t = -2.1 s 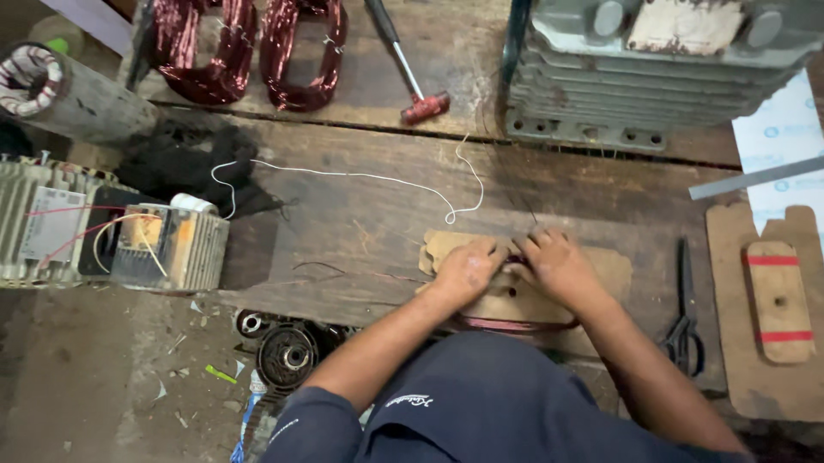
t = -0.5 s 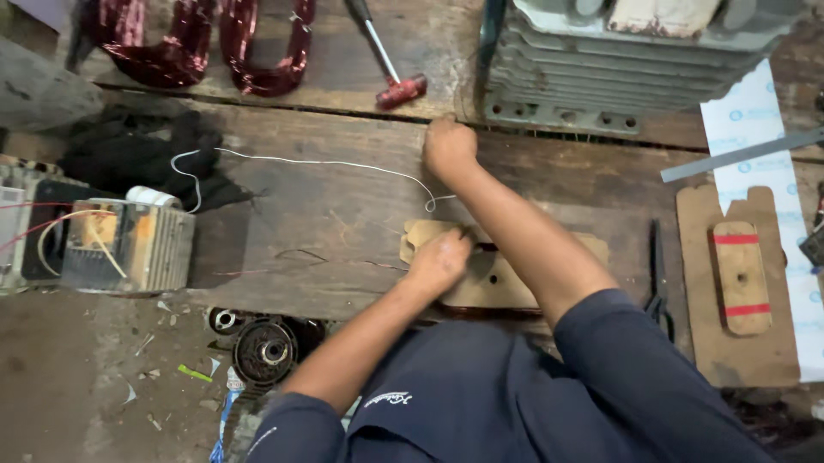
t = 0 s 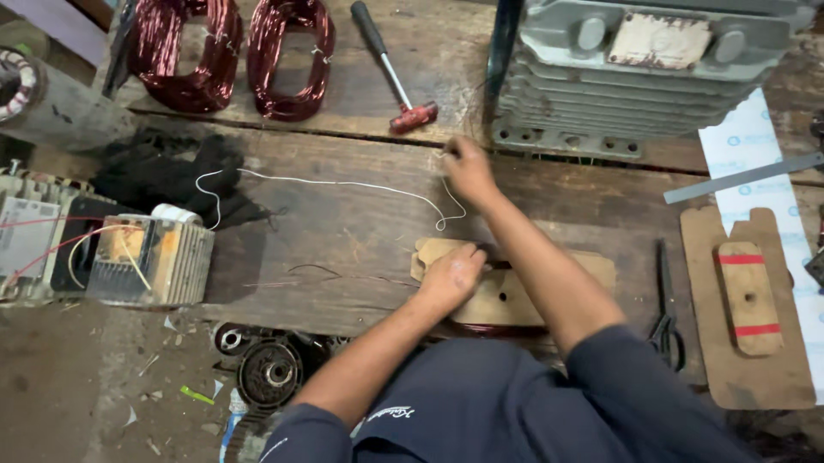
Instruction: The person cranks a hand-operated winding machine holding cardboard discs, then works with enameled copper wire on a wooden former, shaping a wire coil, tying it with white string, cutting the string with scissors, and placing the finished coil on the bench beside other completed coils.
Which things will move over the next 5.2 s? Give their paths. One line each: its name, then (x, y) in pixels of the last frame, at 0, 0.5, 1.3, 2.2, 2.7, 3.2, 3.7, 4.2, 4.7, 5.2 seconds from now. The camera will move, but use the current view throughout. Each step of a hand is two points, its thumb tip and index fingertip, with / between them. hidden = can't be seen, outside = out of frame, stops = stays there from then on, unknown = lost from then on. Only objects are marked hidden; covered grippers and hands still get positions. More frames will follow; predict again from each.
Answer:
white string: (341, 183) (398, 186) (412, 245) (366, 237) (368, 239) (367, 237) (364, 236) (361, 235) (360, 234) (368, 235)
left hand: (480, 269)/(476, 263) (476, 268)/(469, 258) (476, 270)/(466, 263) (480, 275)/(472, 266) (478, 271)/(471, 260) (478, 270)/(471, 261) (472, 269)/(468, 259) (484, 261)/(493, 251) (486, 233)/(490, 234) (499, 219)/(507, 220)
right hand: (447, 151)/(447, 142) (580, 165)/(575, 155) (650, 199)/(656, 187) (509, 263)/(493, 257) (514, 279)/(495, 276) (500, 275)/(493, 270) (496, 259)/(491, 252) (500, 264)/(495, 252) (508, 266)/(504, 258) (515, 260)/(511, 254)

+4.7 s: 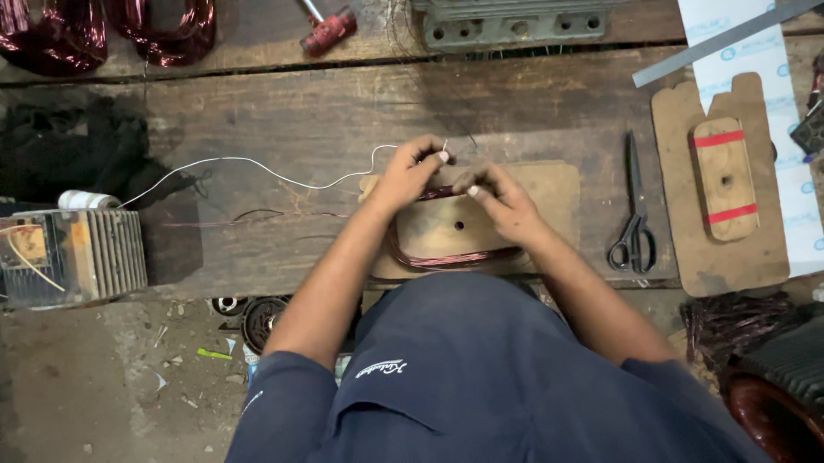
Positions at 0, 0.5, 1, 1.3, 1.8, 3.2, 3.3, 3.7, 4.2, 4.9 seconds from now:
white string: (303, 185) (309, 185) (307, 181) (308, 180) (323, 129) (331, 147) stops
left hand: (444, 157)/(450, 157) (451, 140)/(461, 140) (450, 137)/(459, 136) (445, 138)/(455, 137) (503, 141)/(511, 136) (457, 173)/(468, 175) (458, 174)/(468, 174) (446, 173)/(443, 167) (452, 174)/(446, 167) (443, 170)/(438, 162)
right hand: (471, 190)/(465, 182) (480, 181)/(474, 175) (479, 187)/(476, 176) (482, 185)/(480, 177) (475, 176)/(474, 167) (476, 180)/(482, 170) (475, 180)/(482, 170) (472, 176)/(477, 170) (456, 226)/(452, 214) (455, 218)/(449, 212)

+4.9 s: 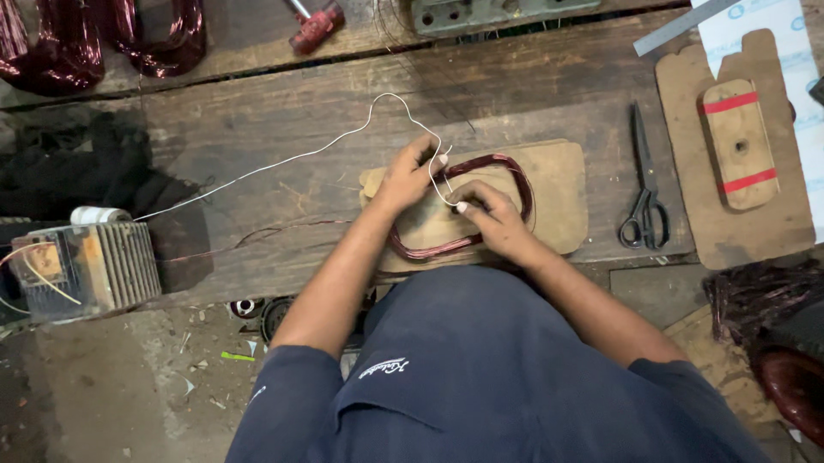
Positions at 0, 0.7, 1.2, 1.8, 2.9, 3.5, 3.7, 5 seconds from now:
left hand: (445, 159)/(440, 152) (454, 160)/(456, 158) (444, 163)/(446, 157) (443, 146)/(444, 145) (445, 146)/(441, 145) (444, 153)/(440, 146) (444, 154)/(440, 148) (471, 160)/(463, 149)
right hand: (460, 207)/(453, 201) (462, 197)/(460, 191) (466, 204)/(463, 201) (464, 203)/(461, 199) (460, 199)/(458, 199) (464, 198)/(461, 195) (466, 198)/(462, 196) (524, 166)/(520, 156)

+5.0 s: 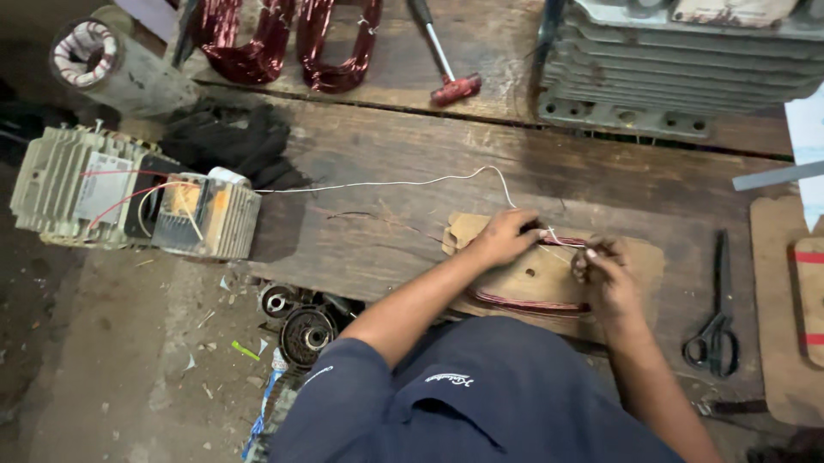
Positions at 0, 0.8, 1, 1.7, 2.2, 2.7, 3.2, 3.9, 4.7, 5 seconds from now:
left hand: (543, 234)/(538, 222) (535, 236)/(532, 228) (535, 235)/(526, 212) (536, 232)/(530, 227) (534, 233)/(528, 228) (536, 232)/(528, 229) (534, 231)/(527, 228) (532, 220)/(528, 213) (535, 214)/(527, 208) (540, 212)/(532, 207)
right hand: (593, 255)/(591, 245) (568, 191)/(565, 181) (557, 180)/(555, 168) (543, 188)/(549, 155) (543, 243)/(549, 225) (544, 237)/(547, 212) (544, 236)/(549, 211) (531, 228)/(548, 215) (533, 219)/(533, 216) (522, 221)/(523, 218)

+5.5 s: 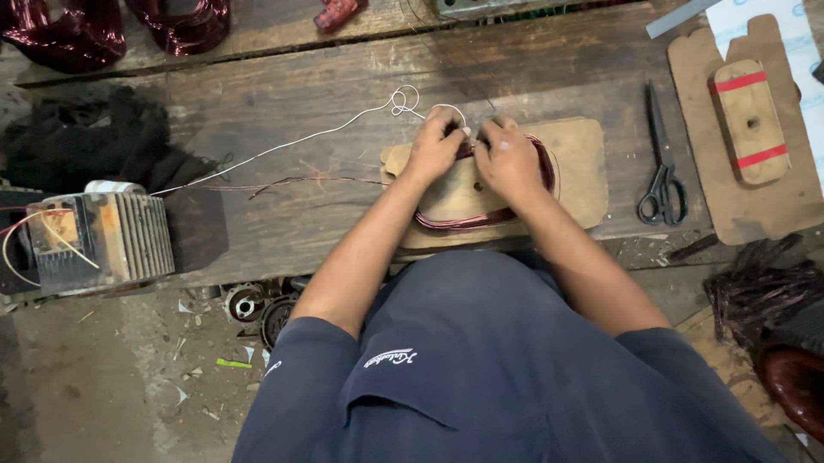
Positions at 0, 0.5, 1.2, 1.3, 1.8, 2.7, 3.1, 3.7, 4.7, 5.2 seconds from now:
black scissors: (662, 166) (662, 166) (662, 166) (662, 166) (662, 166) (662, 166) (662, 166) (646, 166) (475, 201) (471, 188)
left hand: (471, 126)/(464, 120) (464, 128)/(460, 121) (457, 115)/(450, 113) (462, 115)/(457, 112) (472, 131)/(472, 124) (483, 96)/(482, 87) (463, 148)/(462, 131) (438, 132)/(432, 140) (443, 127)/(436, 135) (439, 136)/(429, 140)
right hand: (476, 145)/(483, 130) (478, 146)/(475, 143) (464, 161)/(468, 154) (465, 159)/(468, 151) (469, 163)/(474, 150) (482, 134)/(483, 119) (472, 129)/(478, 120) (635, 202)/(643, 199) (505, 210)/(468, 237) (493, 192)/(453, 220)

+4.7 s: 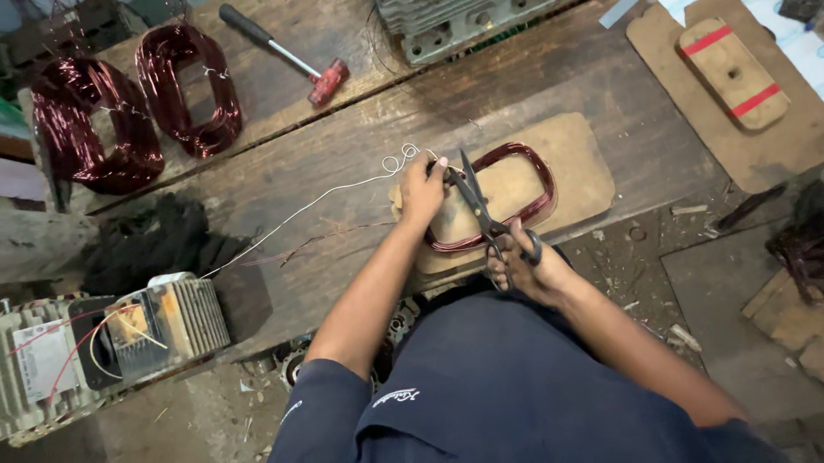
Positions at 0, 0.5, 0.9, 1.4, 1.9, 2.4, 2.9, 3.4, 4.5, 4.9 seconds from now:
black scissors: (484, 215) (476, 205) (498, 181) (667, 125) (657, 101) stops
left hand: (444, 160)/(439, 169) (442, 170)/(434, 175) (437, 177)/(429, 182) (436, 194)/(432, 204) (449, 265)/(434, 265) (418, 347)/(392, 344) (453, 282)/(454, 264) (457, 278)/(459, 261) (470, 269)/(459, 261) (521, 239)/(523, 213)
right hand: (520, 220)/(493, 254) (505, 206)/(474, 242) (525, 197)/(492, 221) (672, 175)/(690, 158) (444, 208)/(418, 206) (489, 145)/(461, 106) (545, 184)/(539, 164) (528, 171)/(523, 150) (525, 171)/(511, 151) (520, 167)/(508, 152)

